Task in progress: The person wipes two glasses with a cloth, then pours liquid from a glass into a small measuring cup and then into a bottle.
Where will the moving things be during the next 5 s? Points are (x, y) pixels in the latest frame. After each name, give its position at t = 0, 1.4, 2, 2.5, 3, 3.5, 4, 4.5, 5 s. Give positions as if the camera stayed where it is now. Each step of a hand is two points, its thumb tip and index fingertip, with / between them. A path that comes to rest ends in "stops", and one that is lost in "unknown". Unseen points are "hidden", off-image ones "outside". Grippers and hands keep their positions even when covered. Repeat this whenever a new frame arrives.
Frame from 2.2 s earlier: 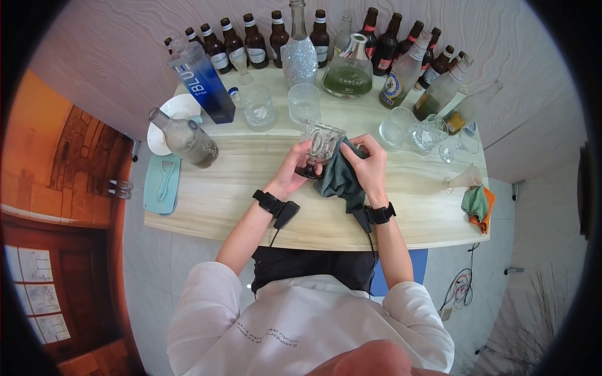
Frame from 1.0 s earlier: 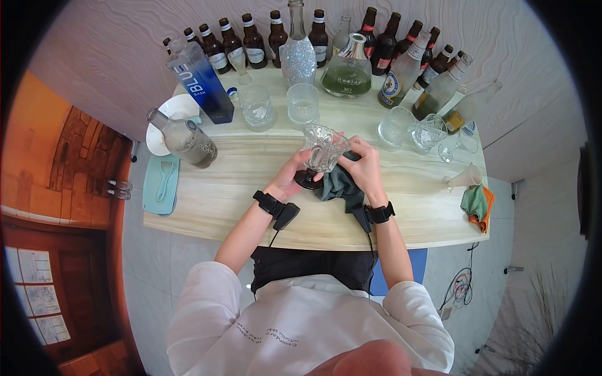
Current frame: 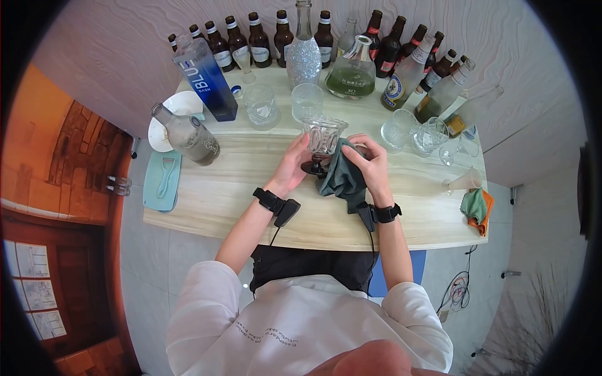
left hand: (306, 133)/(326, 130) (303, 129)/(326, 131) (320, 147)/(328, 128) (311, 145)/(328, 140) (316, 146)/(328, 140) (311, 141)/(323, 141) (307, 136)/(324, 141) (306, 130)/(330, 133) (308, 135)/(329, 142)
right hand: (344, 149)/(346, 145) (341, 152)/(346, 147) (348, 147)/(351, 143) (336, 158)/(339, 153) (349, 147)/(352, 143) (335, 158)/(339, 153) (339, 154)/(344, 149) (346, 147)/(350, 143) (345, 149)/(349, 144)

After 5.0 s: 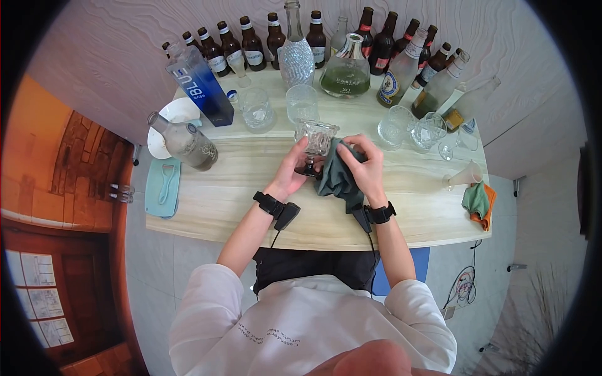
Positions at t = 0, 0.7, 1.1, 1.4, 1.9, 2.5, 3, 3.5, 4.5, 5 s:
embossed glass goblet with dark base: (314, 144) (315, 145) (309, 143) (314, 147) (308, 145) (312, 148) (307, 144) (308, 144) (318, 147) (318, 162)
left hand: (303, 136)/(325, 142) (296, 134)/(320, 135) (295, 131)/(321, 135) (296, 135)/(325, 141) (289, 130)/(324, 130) (289, 137)/(324, 136) (286, 132)/(320, 129) (296, 131)/(321, 127) (319, 154)/(327, 137) (304, 160)/(332, 152)
right hand: (340, 148)/(344, 144) (341, 149)/(345, 144) (328, 158)/(331, 153) (346, 145)/(350, 140) (334, 152)/(338, 147) (331, 154)/(337, 156) (330, 152)/(336, 148) (342, 146)/(346, 141) (351, 145)/(355, 139) (349, 144)/(347, 139)

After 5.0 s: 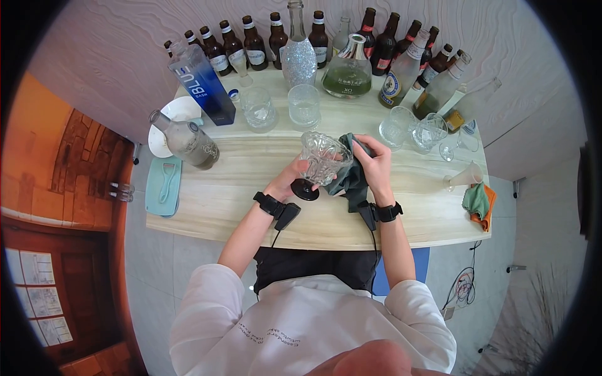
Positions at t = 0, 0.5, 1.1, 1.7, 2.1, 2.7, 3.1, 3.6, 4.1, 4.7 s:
embossed glass goblet with dark base: (320, 162) (322, 150) (320, 148) (325, 150) (324, 148) (326, 147) (326, 148) (325, 146) (324, 146) (319, 145)
left hand: (306, 160)/(334, 152) (312, 150)/(328, 141) (297, 134)/(327, 139) (317, 145)/(332, 144) (313, 141)/(326, 137) (306, 131)/(329, 139) (324, 152)/(332, 144) (311, 146)/(326, 146) (307, 142)/(325, 145) (296, 134)/(331, 141)
right hand: (351, 144)/(349, 139) (356, 141)/(356, 136) (351, 146)/(349, 137) (352, 144)/(352, 132) (352, 144)/(352, 132) (352, 147)/(351, 134) (350, 147)/(350, 134) (349, 150)/(348, 134) (353, 147)/(348, 133) (358, 141)/(356, 128)

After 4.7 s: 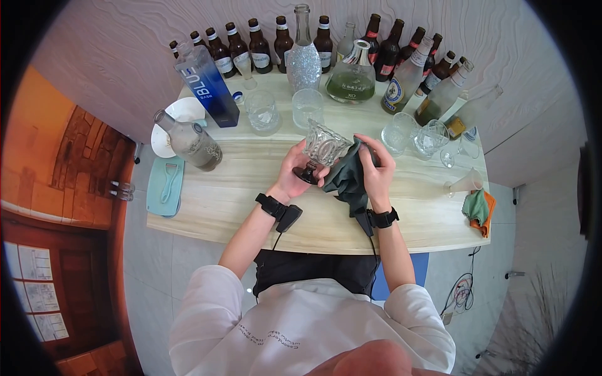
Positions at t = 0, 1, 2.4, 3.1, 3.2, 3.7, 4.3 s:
left hand: (300, 138)/(334, 146) (309, 145)/(327, 147) (317, 143)/(337, 157) (319, 153)/(330, 146) (314, 149)/(330, 150) (313, 141)/(335, 153) (308, 139)/(332, 147)
right hand: (361, 147)/(359, 133) (351, 149)/(352, 141) (351, 149)/(354, 139) (349, 154)/(349, 143) (349, 154)/(349, 143) (354, 149)/(356, 144) (353, 150)/(354, 142)

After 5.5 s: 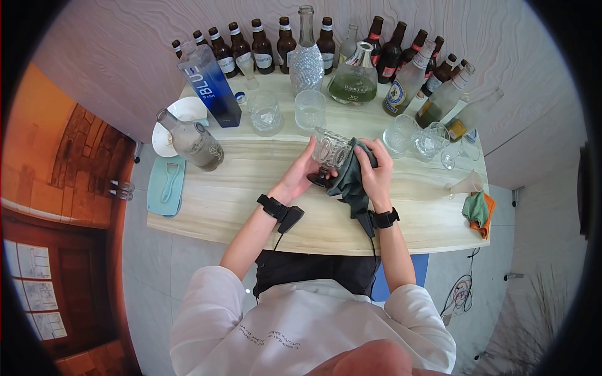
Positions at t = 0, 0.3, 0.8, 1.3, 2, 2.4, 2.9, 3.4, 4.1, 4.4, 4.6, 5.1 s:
left hand: (315, 140)/(336, 152) (320, 146)/(332, 154) (312, 139)/(336, 147) (311, 141)/(329, 147) (330, 158)/(336, 153) (308, 138)/(331, 148) (313, 143)/(330, 148) (310, 143)/(334, 149) (326, 152)/(336, 154) (323, 149)/(334, 150) (327, 154)/(337, 156) (315, 150)/(329, 151)

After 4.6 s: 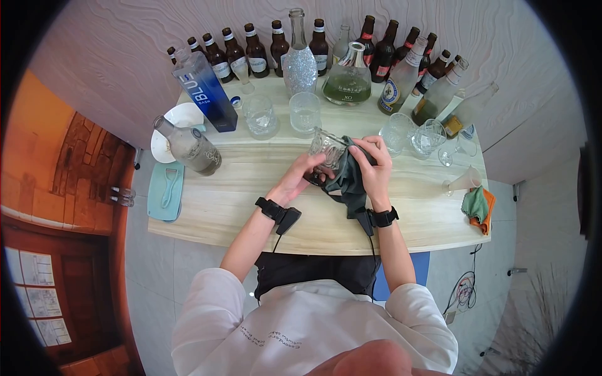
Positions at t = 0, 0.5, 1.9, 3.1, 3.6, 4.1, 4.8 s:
left hand: (322, 155)/(332, 157) (310, 151)/(325, 152) (304, 143)/(327, 151) (318, 153)/(328, 149) (309, 143)/(332, 156) (320, 149)/(330, 151) (311, 150)/(326, 155)

